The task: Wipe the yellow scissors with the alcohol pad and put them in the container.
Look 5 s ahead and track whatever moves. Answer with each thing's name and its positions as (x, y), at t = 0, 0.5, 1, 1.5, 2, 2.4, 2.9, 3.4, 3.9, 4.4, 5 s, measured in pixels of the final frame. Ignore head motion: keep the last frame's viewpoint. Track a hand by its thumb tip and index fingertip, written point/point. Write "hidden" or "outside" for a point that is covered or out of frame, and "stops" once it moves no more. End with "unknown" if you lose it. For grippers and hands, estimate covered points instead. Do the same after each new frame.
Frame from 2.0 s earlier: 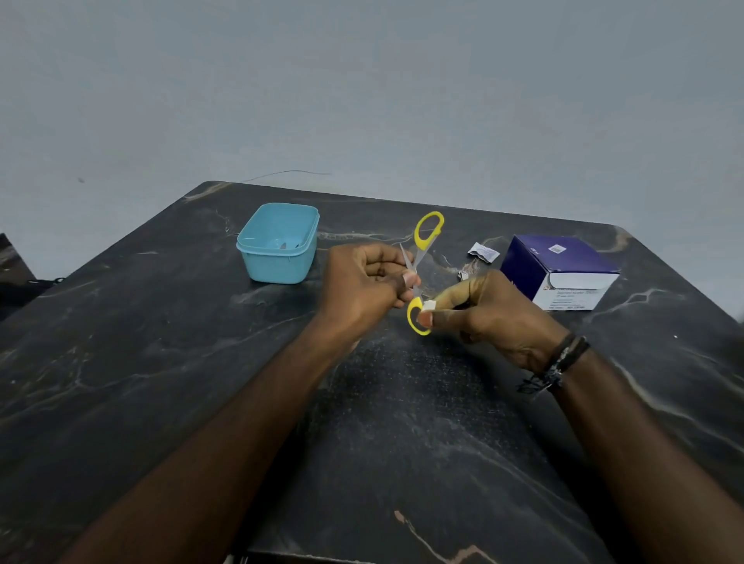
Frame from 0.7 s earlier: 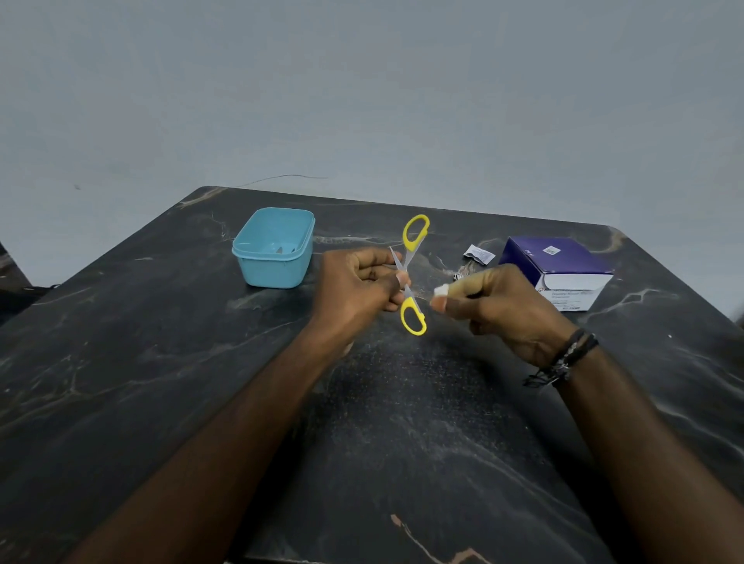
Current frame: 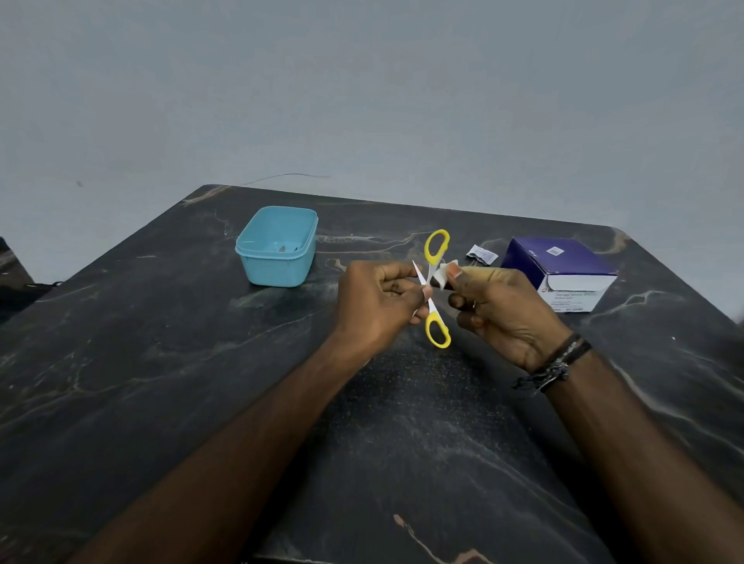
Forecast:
yellow-handled scissors: (431, 290) (429, 286) (434, 291) (432, 291) (432, 291) (433, 294) (432, 296) (426, 303) (399, 268) (382, 265) (383, 271)
white alcohol pad: (442, 274) (443, 272) (438, 273) (442, 268) (443, 266) (438, 269) (448, 262) (463, 260) (436, 286) (405, 304) (411, 324)
left hand: (425, 289)/(418, 274) (423, 287)/(417, 271) (429, 290)/(427, 274) (426, 290)/(423, 277) (426, 291)/(422, 281) (425, 292)/(425, 280) (422, 294)/(427, 279) (418, 302)/(423, 285) (394, 261)/(374, 244) (378, 251)/(366, 250) (385, 258)/(368, 248)
right hand: (446, 270)/(431, 282) (449, 267)/(429, 277) (441, 267)/(427, 278) (438, 271)/(431, 279) (437, 271)/(434, 275) (431, 280)/(429, 284) (442, 267)/(437, 275) (450, 267)/(451, 274) (438, 284)/(437, 287) (410, 310)/(407, 308) (415, 312)/(415, 295)

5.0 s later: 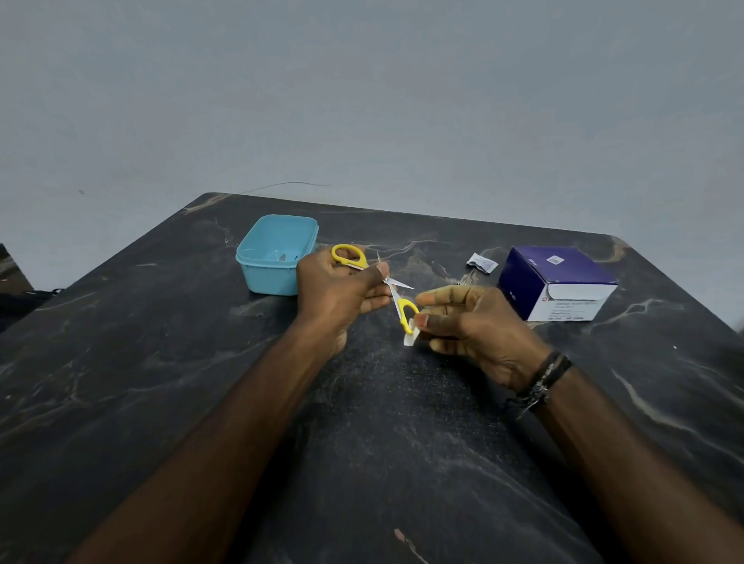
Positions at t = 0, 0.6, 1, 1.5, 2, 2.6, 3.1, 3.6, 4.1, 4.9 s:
yellow-handled scissors: (384, 280) (379, 278) (376, 275) (389, 275) (390, 273) (408, 289) (396, 275) (385, 264) (410, 255) (406, 259)
white alcohol pad: (412, 334) (413, 324) (413, 319) (415, 326) (417, 325) (423, 308) hidden hidden hidden (425, 292)
left hand: (385, 267)/(368, 257) (377, 264)/(363, 253) (373, 260)/(359, 251) (388, 263)/(369, 243) (390, 261)/(371, 239) (411, 276)/(393, 254) (395, 263)/(377, 247) (385, 255)/(367, 249) (404, 256)/(431, 275) (403, 272)/(413, 274)
right hand: (415, 322)/(415, 304) (424, 304)/(414, 306) (426, 328)/(417, 296) (413, 325)/(407, 326) (409, 317)/(410, 329) (415, 317)/(414, 329) (420, 301)/(414, 316) (430, 292)/(417, 297) (427, 285)/(415, 289) (424, 296)/(417, 294)

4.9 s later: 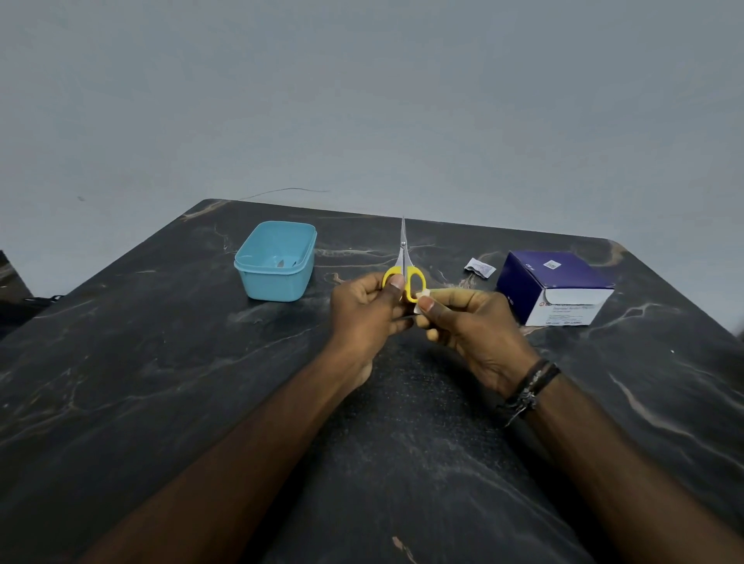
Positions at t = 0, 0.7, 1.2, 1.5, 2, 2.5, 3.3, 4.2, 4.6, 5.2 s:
yellow-handled scissors: (403, 265) (434, 289) (442, 297) (438, 293) (450, 289) (445, 303) (442, 306) (434, 297) (433, 297) (345, 214)
white alcohol pad: (422, 298) (450, 273) (452, 271) (443, 276) (468, 264) (462, 263) (458, 268) (438, 280) (436, 284) (468, 263)
left hand: (401, 278)/(410, 280) (425, 297)/(431, 301) (434, 304)/(442, 309) (431, 301)/(435, 304) (449, 311)/(442, 290) (443, 313)/(436, 317) (441, 317)/(434, 319) (434, 307)/(429, 308) (434, 310)/(430, 310) (331, 226)/(337, 222)
right hand: (421, 302)/(414, 300) (449, 275)/(443, 274) (451, 271)/(443, 281) (437, 281)/(432, 290) (463, 271)/(452, 276) (460, 263)/(449, 270) (453, 271)/(445, 279) (441, 279)/(434, 288) (439, 281)/(432, 292) (472, 260)/(464, 266)

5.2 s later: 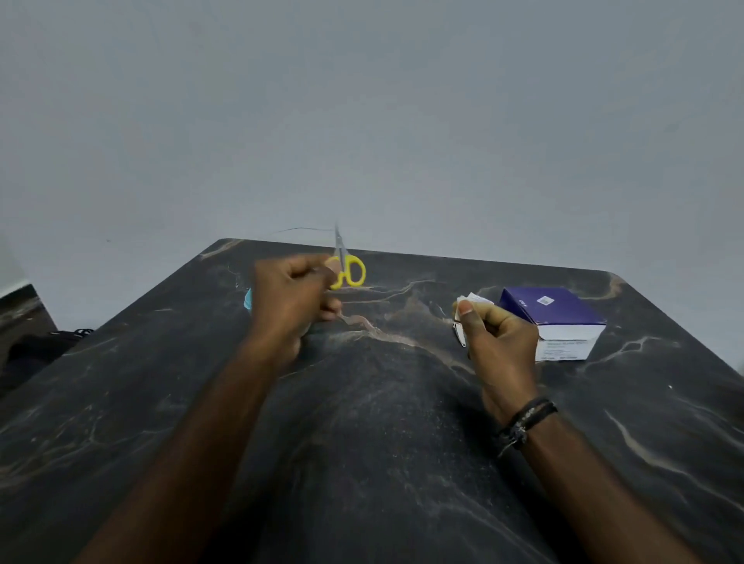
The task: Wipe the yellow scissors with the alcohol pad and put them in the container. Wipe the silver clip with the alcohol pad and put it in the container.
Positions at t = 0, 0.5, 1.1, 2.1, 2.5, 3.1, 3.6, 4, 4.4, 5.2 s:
yellow-handled scissors: (344, 259) (281, 298) hidden hidden hidden hidden hidden hidden hidden hidden
white alcohol pad: (460, 302) (471, 298) (488, 294) (493, 297) (475, 306) (420, 333) (432, 335) (439, 334) (442, 341) (437, 332)
silver nail clipper: (460, 335) (460, 335) (460, 335) (438, 322) (428, 316) (408, 326) (412, 340) (411, 340) (420, 343) (414, 331)
left hand: (332, 270)/(337, 267) (264, 289)/(257, 291) (283, 279)/(266, 269) (462, 319)/(463, 332) (426, 313)/(426, 323) (409, 327)/(412, 336) (406, 340)/(411, 344) (402, 344)/(407, 342) (390, 334)/(414, 329) (398, 316)/(391, 304)
right hand: (464, 299)/(456, 305) (473, 294)/(467, 301) (492, 287)/(482, 293) (497, 291)/(486, 300) (475, 300)/(469, 305) (418, 336)/(413, 339) (427, 339)/(421, 346) (431, 339)/(430, 351) (433, 348)/(435, 365) (430, 335)/(426, 346)

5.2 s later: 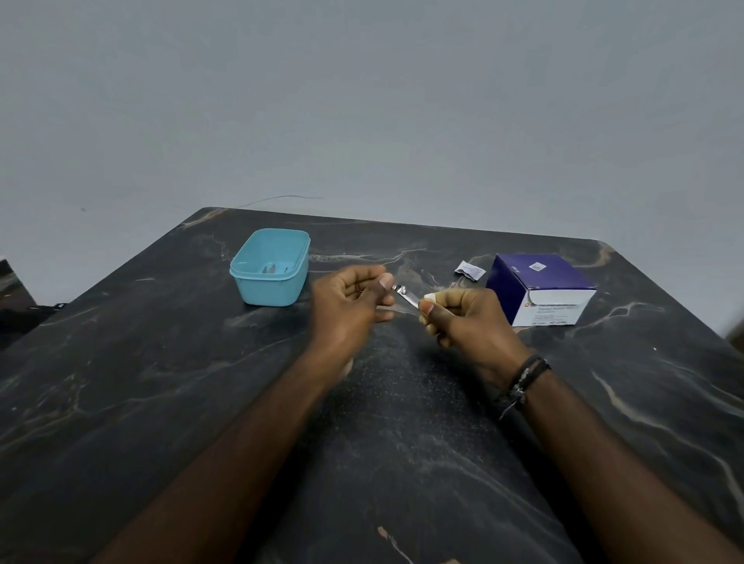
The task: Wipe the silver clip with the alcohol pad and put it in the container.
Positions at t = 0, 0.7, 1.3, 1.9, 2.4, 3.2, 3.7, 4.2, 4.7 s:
white alcohol pad: (429, 298) (419, 292) (416, 292) (424, 291) (424, 288) (415, 288) (420, 290) stops
silver nail clipper: (406, 295) (401, 305) (412, 316) (419, 314) (419, 315) (414, 318) (417, 322) stops
left hand: (390, 281)/(382, 269) (400, 298)/(397, 291) (412, 305)/(414, 302) (416, 307)/(419, 306) (416, 307)/(420, 308) (413, 308)/(416, 312) (416, 310)/(416, 314) (418, 319)/(416, 315) (421, 325)/(407, 293)
right hand: (422, 300)/(418, 311) (419, 298)/(421, 289) (416, 295)/(421, 295) (427, 301)/(430, 287) (429, 300)/(429, 289) (418, 296)/(431, 293) (420, 297)/(431, 292) (421, 292)/(420, 300) (421, 292)/(419, 302)

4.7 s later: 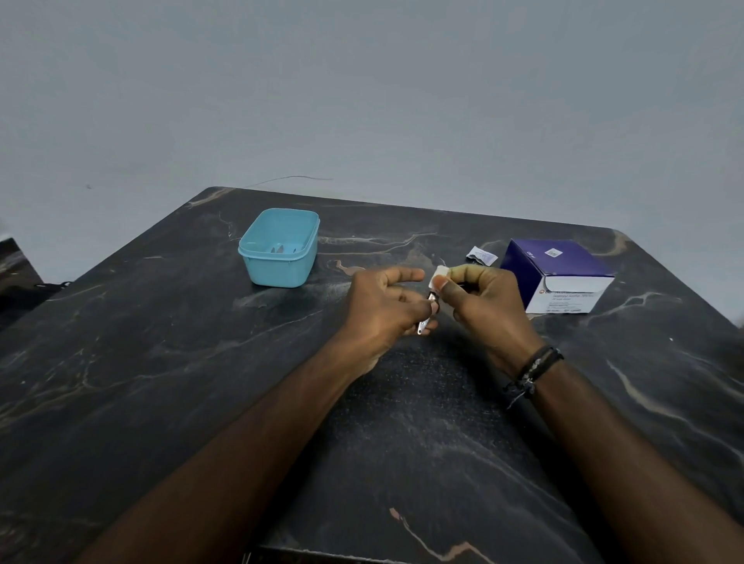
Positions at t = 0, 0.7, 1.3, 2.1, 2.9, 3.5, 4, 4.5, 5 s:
white alcohol pad: (439, 274) (443, 276) (441, 285) (433, 296) (448, 259) (419, 295) (418, 304) (419, 305) (420, 299)
silver nail clipper: (428, 309) (423, 287) (406, 282) (424, 290) (423, 313) (418, 307) (416, 298) (413, 295) (406, 290)
left hand: (435, 308)/(420, 276) (421, 292)/(418, 256) (395, 284)/(408, 258) (413, 282)/(422, 263) (423, 302)/(417, 302) (415, 283)/(411, 284) (407, 284)/(408, 290) (404, 283)/(408, 289) (394, 275)/(400, 284)
right hand: (435, 276)/(433, 285) (438, 277)/(435, 282) (438, 288)/(443, 290) (430, 299)/(432, 301) (447, 261)/(445, 261) (418, 292)/(419, 301) (417, 302)/(422, 312) stops

